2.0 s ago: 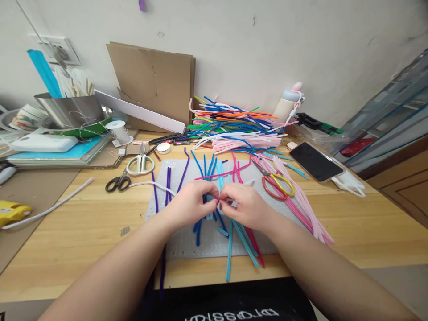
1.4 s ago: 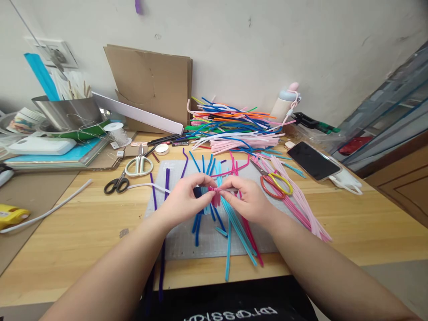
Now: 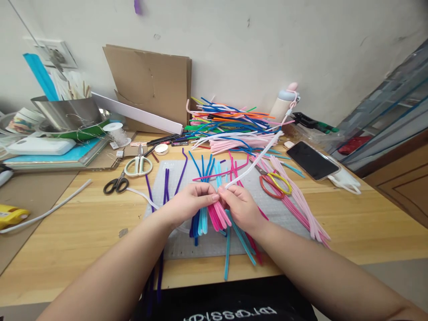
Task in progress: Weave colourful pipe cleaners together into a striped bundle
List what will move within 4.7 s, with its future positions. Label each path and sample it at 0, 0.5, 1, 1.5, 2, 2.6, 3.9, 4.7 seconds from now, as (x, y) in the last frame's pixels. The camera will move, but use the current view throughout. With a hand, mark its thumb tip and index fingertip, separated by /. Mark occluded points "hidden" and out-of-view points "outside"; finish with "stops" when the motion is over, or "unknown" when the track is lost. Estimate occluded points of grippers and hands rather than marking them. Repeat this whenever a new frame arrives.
striped bundle of woven pipe cleaners: (210, 216) (223, 199) (213, 194) (214, 198) (211, 202) (213, 204) (212, 197) (215, 202)
left hand: (222, 198)/(218, 204) (216, 194)/(215, 192) (208, 188)/(207, 183) (213, 190)/(214, 188) (214, 189)/(212, 191) (215, 191)/(211, 196) (214, 191)/(214, 192) (212, 194)/(215, 193)
right hand: (218, 188)/(224, 203) (235, 174)/(233, 186) (213, 194)/(207, 189) (210, 200)/(204, 196) (220, 183)/(220, 190) (223, 180)/(218, 185) (221, 183)/(220, 185) (216, 189)/(217, 193)

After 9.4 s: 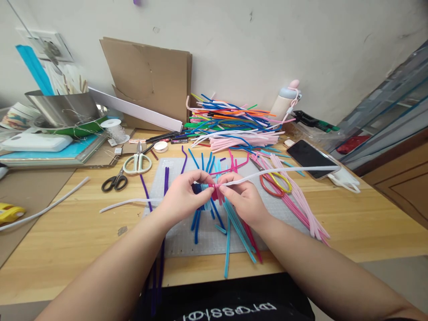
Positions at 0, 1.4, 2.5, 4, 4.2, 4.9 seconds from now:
striped bundle of woven pipe cleaners: (212, 193) (213, 202) (211, 202) (210, 186) stops
right hand: (220, 186)/(219, 188) (218, 187)/(219, 189) (217, 190)/(219, 190) (219, 188)/(211, 184) (219, 187)/(212, 186) (219, 188)/(218, 182)

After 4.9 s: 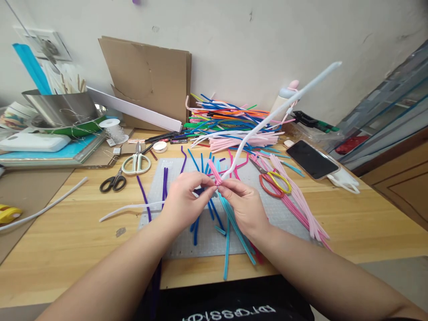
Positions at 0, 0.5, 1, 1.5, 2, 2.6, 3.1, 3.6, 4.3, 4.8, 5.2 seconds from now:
striped bundle of woven pipe cleaners: (211, 187) (213, 191) (213, 194) (211, 200) (210, 203) (215, 202) (212, 202) (212, 207) (215, 210) stops
left hand: (215, 187)/(215, 188) (214, 186)/(213, 188) (216, 186)/(213, 186) (215, 187)/(215, 187) (214, 190)/(214, 189) (210, 190)/(218, 193) (212, 184)/(215, 185) (217, 187)/(212, 192) (219, 190)/(216, 197) stops
right hand: (219, 189)/(217, 183) (218, 189)/(218, 183) (219, 189)/(219, 186) (216, 189)/(221, 173) (215, 192)/(214, 196) (217, 187)/(220, 192) stops

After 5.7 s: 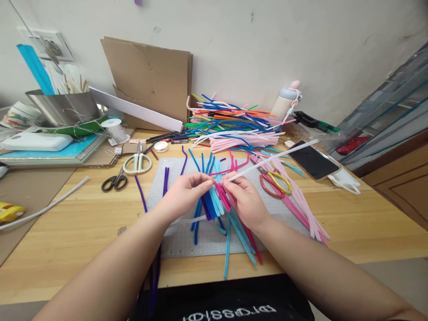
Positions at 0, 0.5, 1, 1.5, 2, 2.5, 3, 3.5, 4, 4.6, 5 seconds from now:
striped bundle of woven pipe cleaners: (215, 200) (209, 192) (208, 194) (208, 196) (206, 200) (203, 198) (207, 198) (204, 185) (204, 194) (206, 197) (205, 199)
left hand: (215, 185)/(215, 188) (209, 188)/(211, 190) (210, 190)/(208, 187) (209, 192)/(209, 189) (209, 190)/(207, 179) (206, 183)/(199, 178) (209, 183)/(203, 179) (204, 181)/(201, 158) (207, 188)/(208, 191) (215, 198)/(213, 200) (211, 203)/(212, 205)
right hand: (223, 182)/(222, 185) (222, 192)/(224, 194) (215, 192)/(215, 195) (217, 198)/(218, 202) (219, 197)/(220, 200) (215, 193)/(214, 193) (217, 192)/(220, 197) (218, 186)/(216, 190) (216, 190)/(212, 191) (217, 199)/(216, 201) (219, 205)/(220, 208)

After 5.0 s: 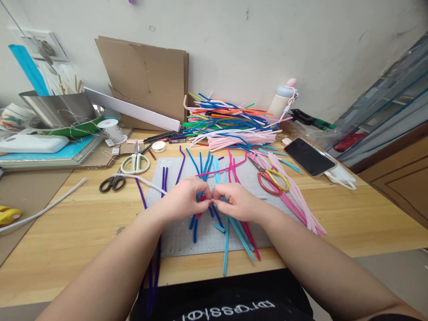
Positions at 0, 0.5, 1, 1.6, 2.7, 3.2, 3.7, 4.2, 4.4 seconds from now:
left hand: (209, 202)/(210, 203) (210, 203)/(211, 204) (207, 189)/(208, 191) (213, 189)/(213, 187) (208, 190)/(210, 192) (210, 193)/(211, 196) (212, 192)/(213, 193) (214, 196)/(214, 197) (215, 195)/(215, 194)
right hand: (217, 203)/(218, 207) (218, 205)/(220, 208) (220, 192)/(217, 188) (215, 181)/(214, 182) (215, 189)/(210, 188) (214, 192)/(216, 195) (216, 190)/(217, 193) (214, 190)/(216, 195) (216, 188)/(218, 193)

